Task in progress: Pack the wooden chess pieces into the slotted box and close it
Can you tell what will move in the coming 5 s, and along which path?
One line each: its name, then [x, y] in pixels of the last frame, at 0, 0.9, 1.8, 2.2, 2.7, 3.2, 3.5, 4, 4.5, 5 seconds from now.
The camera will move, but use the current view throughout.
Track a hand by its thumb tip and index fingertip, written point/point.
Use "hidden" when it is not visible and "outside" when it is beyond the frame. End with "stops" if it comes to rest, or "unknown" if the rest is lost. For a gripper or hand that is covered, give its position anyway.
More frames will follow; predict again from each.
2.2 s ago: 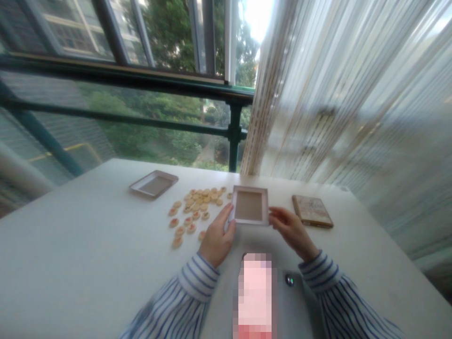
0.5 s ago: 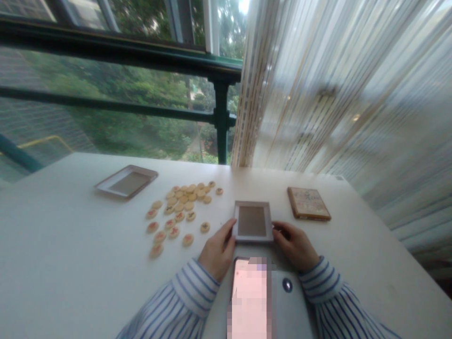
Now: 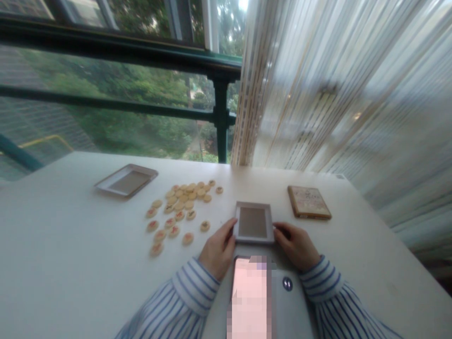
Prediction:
round wooden chess piece: [205, 226] [205, 226] [205, 226] [205, 226] [205, 226] [204, 227] [204, 225] [209, 221] [221, 221] [239, 212]
left hand: [234, 237]/[238, 219] [235, 239]/[239, 221] [231, 227]/[232, 213] [211, 210]/[211, 201] [207, 230]/[208, 218] [205, 231]/[207, 222] [205, 229]/[208, 219] [209, 225]/[209, 213] [220, 227]/[219, 213] [236, 219]/[238, 205]
right hand: [276, 232]/[270, 226] [276, 233]/[272, 227] [278, 225]/[274, 223] [261, 208]/[258, 210] [241, 218]/[241, 220] [241, 219]/[240, 221] [241, 220]/[240, 222] [241, 219]/[241, 221] [244, 217]/[243, 220] [254, 214]/[253, 217]

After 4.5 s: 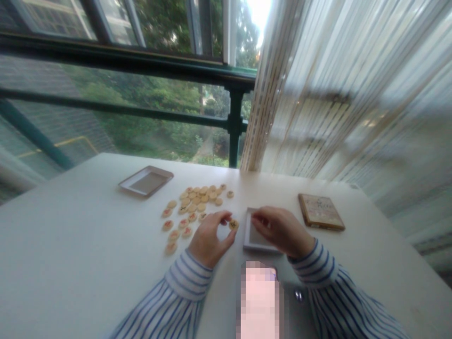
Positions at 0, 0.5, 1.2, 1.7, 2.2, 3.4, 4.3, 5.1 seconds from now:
round wooden chess piece: [233, 224] [251, 217] [264, 233] [267, 233] [267, 231] [267, 233] [283, 229] [278, 240]
left hand: [232, 230]/[231, 216] [248, 223]/[249, 210] [262, 241]/[266, 232] [262, 241]/[262, 228] [262, 237]/[265, 227] [262, 237]/[263, 230] [247, 229]/[245, 219] [246, 229]/[246, 219]
right hand: [255, 222]/[254, 225] [266, 220]/[264, 222] [271, 236]/[267, 233] [272, 235]/[267, 231] [271, 242]/[266, 229] [273, 245]/[268, 234] [286, 238]/[283, 229] [280, 244]/[280, 239]

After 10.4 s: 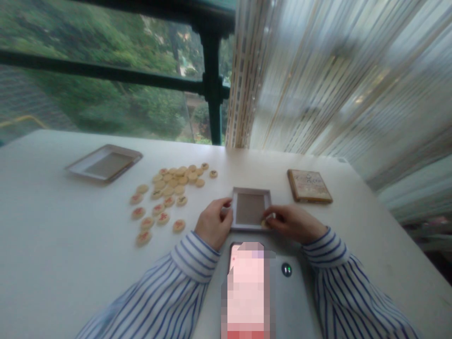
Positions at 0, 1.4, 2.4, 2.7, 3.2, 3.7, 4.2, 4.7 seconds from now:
right hand: [271, 222]/[264, 221] [266, 224]/[266, 223] [277, 217]/[272, 207] [276, 218]/[270, 203] [276, 219]/[269, 203] [275, 218]/[270, 202] [276, 209]/[273, 202] [279, 206]/[275, 202]

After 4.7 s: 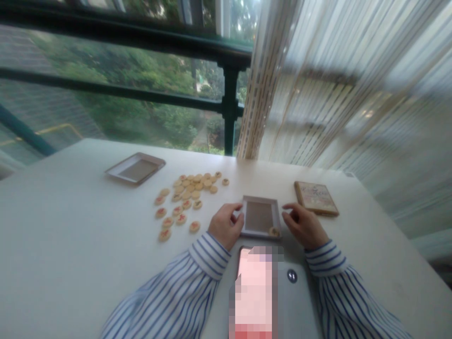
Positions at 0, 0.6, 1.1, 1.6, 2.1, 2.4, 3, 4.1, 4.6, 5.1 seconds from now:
left hand: [242, 216]/[243, 208] [245, 223]/[247, 214] [211, 203]/[213, 195] [182, 189]/[182, 184] [171, 190]/[172, 184] [167, 190]/[168, 184] [175, 191]/[176, 185] [186, 192]/[186, 183] [173, 193]/[175, 186] [171, 204]/[170, 199]
right hand: [285, 214]/[282, 211] [286, 211]/[284, 211] [275, 209]/[276, 209] [242, 194]/[241, 193] [212, 190]/[211, 186] [210, 188]/[209, 185] [208, 187]/[207, 186] [184, 183]/[186, 187] [185, 187]/[184, 189] [192, 189]/[190, 189]

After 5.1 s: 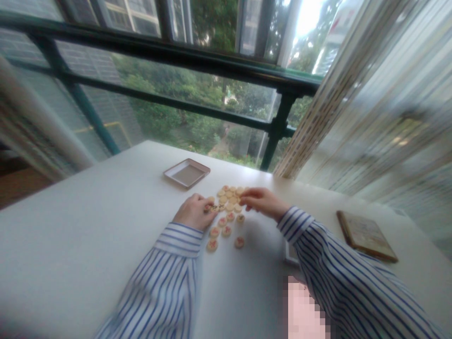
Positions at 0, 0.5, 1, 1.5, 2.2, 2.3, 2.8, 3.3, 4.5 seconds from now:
round wooden chess piece: hidden hidden hidden [251, 199] [250, 199] [250, 199] [252, 196] [264, 194] [311, 218]
left hand: [216, 212]/[214, 206] [216, 215]/[214, 210] [216, 216]/[213, 210] [221, 209]/[219, 200] [224, 209]/[222, 197] [223, 208]/[222, 197] [223, 205]/[222, 196] [228, 204]/[227, 195] [282, 219]/[281, 208]
right hand: [241, 201]/[238, 201] [244, 200]/[241, 199] [254, 202]/[253, 199] [249, 201]/[251, 199] [250, 202]/[251, 201] [250, 202]/[250, 200] [251, 199]/[252, 194] [264, 199]/[264, 193] [308, 226]/[309, 218]

